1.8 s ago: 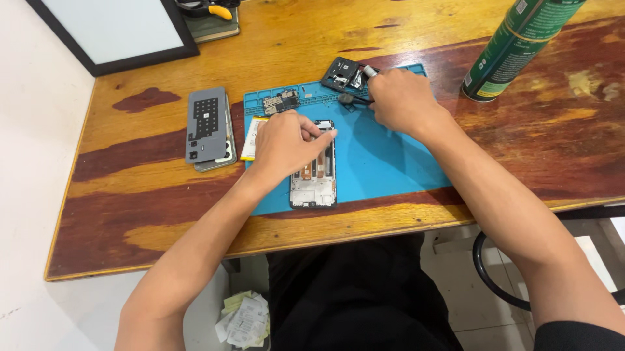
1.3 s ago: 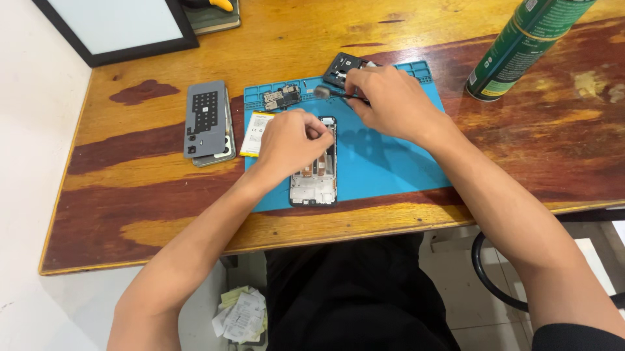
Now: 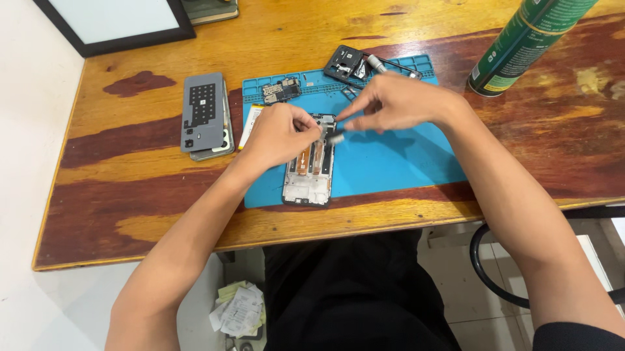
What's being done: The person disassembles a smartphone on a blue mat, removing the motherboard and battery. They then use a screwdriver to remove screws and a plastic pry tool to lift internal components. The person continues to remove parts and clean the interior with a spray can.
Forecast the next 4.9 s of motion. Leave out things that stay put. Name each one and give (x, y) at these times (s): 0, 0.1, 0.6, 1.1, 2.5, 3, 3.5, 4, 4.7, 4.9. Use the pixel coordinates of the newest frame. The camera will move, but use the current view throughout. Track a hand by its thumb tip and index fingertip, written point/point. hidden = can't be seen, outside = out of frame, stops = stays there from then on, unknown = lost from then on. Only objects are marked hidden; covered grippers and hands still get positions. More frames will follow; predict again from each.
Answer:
small black cleaning brush: (346, 131) (350, 146) (352, 150) (352, 149) (338, 137) (340, 142) (340, 130) (337, 157) (338, 146) (338, 156)
right hand: (350, 131)/(340, 122) (354, 147)/(337, 134) (355, 152)/(335, 138) (352, 151)/(336, 137) (340, 138)/(363, 133) (343, 142)/(366, 137) (348, 130)/(374, 125) (341, 158)/(360, 151) (343, 150)/(365, 144) (347, 158)/(367, 150)

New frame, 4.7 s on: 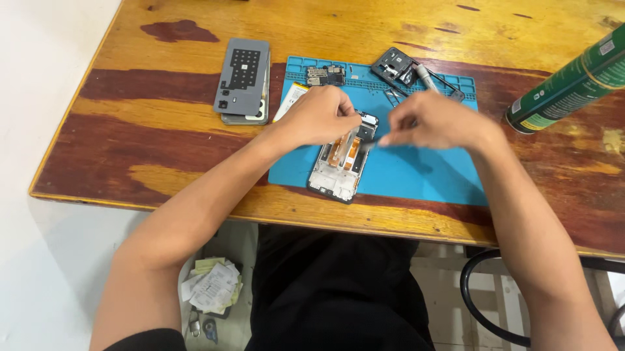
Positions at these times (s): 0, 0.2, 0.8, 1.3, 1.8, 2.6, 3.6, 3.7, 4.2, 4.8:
opened smartphone chassis: (343, 158) (343, 157) (344, 157) (343, 157) (350, 157) (363, 152) stops
small black cleaning brush: (376, 143) (375, 153) (381, 129) (395, 132) (389, 112) (416, 129) (414, 142) (408, 145) (402, 144) (407, 141)
left hand: (357, 121)/(346, 123) (356, 120)/(346, 121) (356, 119)/(345, 118) (353, 122)/(351, 120) (362, 120)/(362, 112) (365, 173)/(369, 131) (360, 150)/(354, 145) (362, 148)/(356, 143) (369, 152)/(384, 139) (358, 152)/(380, 147)
right hand: (381, 148)/(403, 147) (383, 156)/(404, 154) (386, 135)/(408, 136) (402, 127)/(404, 141) (398, 119)/(413, 117) (429, 133)/(443, 136) (424, 147)/(445, 150) (414, 151)/(435, 154) (412, 149)/(428, 142) (417, 149)/(436, 141)

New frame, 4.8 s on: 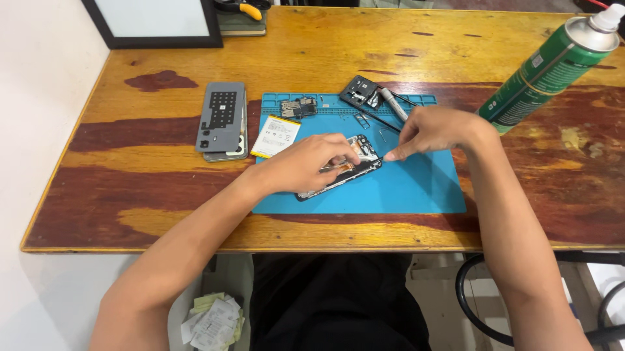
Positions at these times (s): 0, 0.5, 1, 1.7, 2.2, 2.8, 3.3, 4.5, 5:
small black cleaning brush: (382, 159) (387, 157) (373, 165) (382, 160) (374, 165) (378, 160) (368, 169) (364, 161) (372, 160)
left hand: (335, 173)/(355, 167) (333, 173)/(357, 153) (338, 176)/(356, 155) (336, 168)/(356, 155) (334, 169)/(356, 155) (331, 171)/(351, 157) (335, 171)/(356, 156) stops
right hand: (391, 166)/(408, 156) (394, 165)/(413, 155) (384, 169)/(399, 160) (389, 168)/(408, 164) (386, 167)/(401, 159) (386, 167)/(402, 160) (378, 172)/(392, 165) (371, 162)/(401, 160) (378, 164)/(411, 155)

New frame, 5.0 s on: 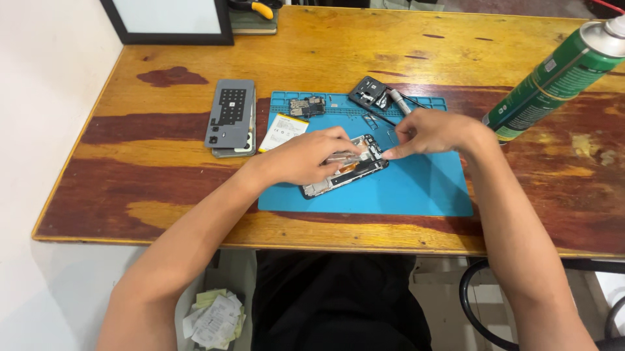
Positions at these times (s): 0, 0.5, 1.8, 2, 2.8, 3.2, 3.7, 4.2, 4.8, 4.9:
small black cleaning brush: (379, 158) (389, 155) (373, 160) (363, 164) (362, 166) (363, 166) (375, 159) (383, 154) stops
right hand: (385, 162)/(418, 154) (395, 159)/(428, 151) (377, 164)/(412, 156) (370, 168)/(401, 162) (370, 170)/(399, 162) (371, 169)/(402, 160) (381, 163)/(413, 154) (389, 158)/(425, 148) stops

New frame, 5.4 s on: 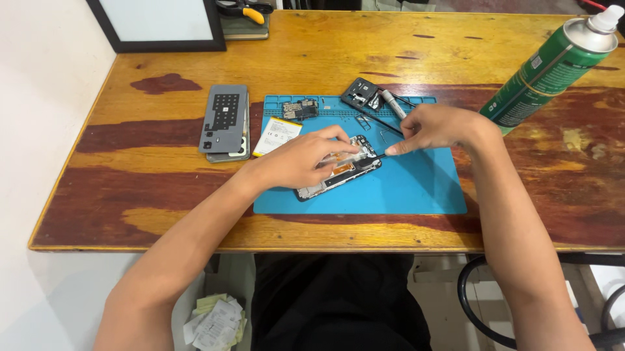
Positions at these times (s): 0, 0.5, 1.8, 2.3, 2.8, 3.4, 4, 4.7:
small black cleaning brush: (382, 155) (376, 158) (376, 159) (366, 163) (366, 163) (381, 155) (368, 163) (378, 157)
right hand: (388, 160)/(422, 150) (381, 162)/(414, 153) (381, 163)/(417, 153) (373, 165)/(406, 156) (372, 166)/(406, 158) (388, 159)/(424, 150) (376, 166)/(407, 157) (386, 162)/(420, 154)

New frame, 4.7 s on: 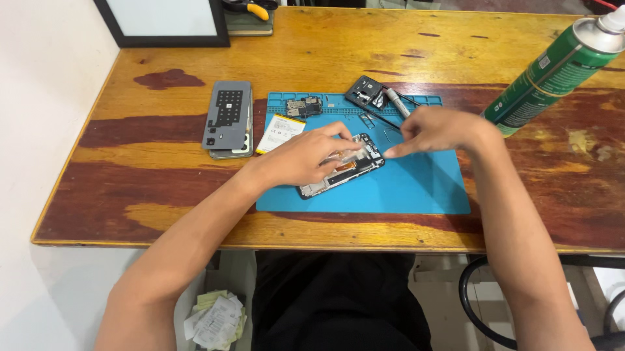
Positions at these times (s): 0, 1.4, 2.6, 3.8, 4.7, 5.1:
right hand: (389, 161)/(423, 153) (385, 150)/(421, 141) (385, 159)/(409, 151) (389, 160)/(411, 156) (389, 148)/(410, 147) (386, 153)/(421, 148)

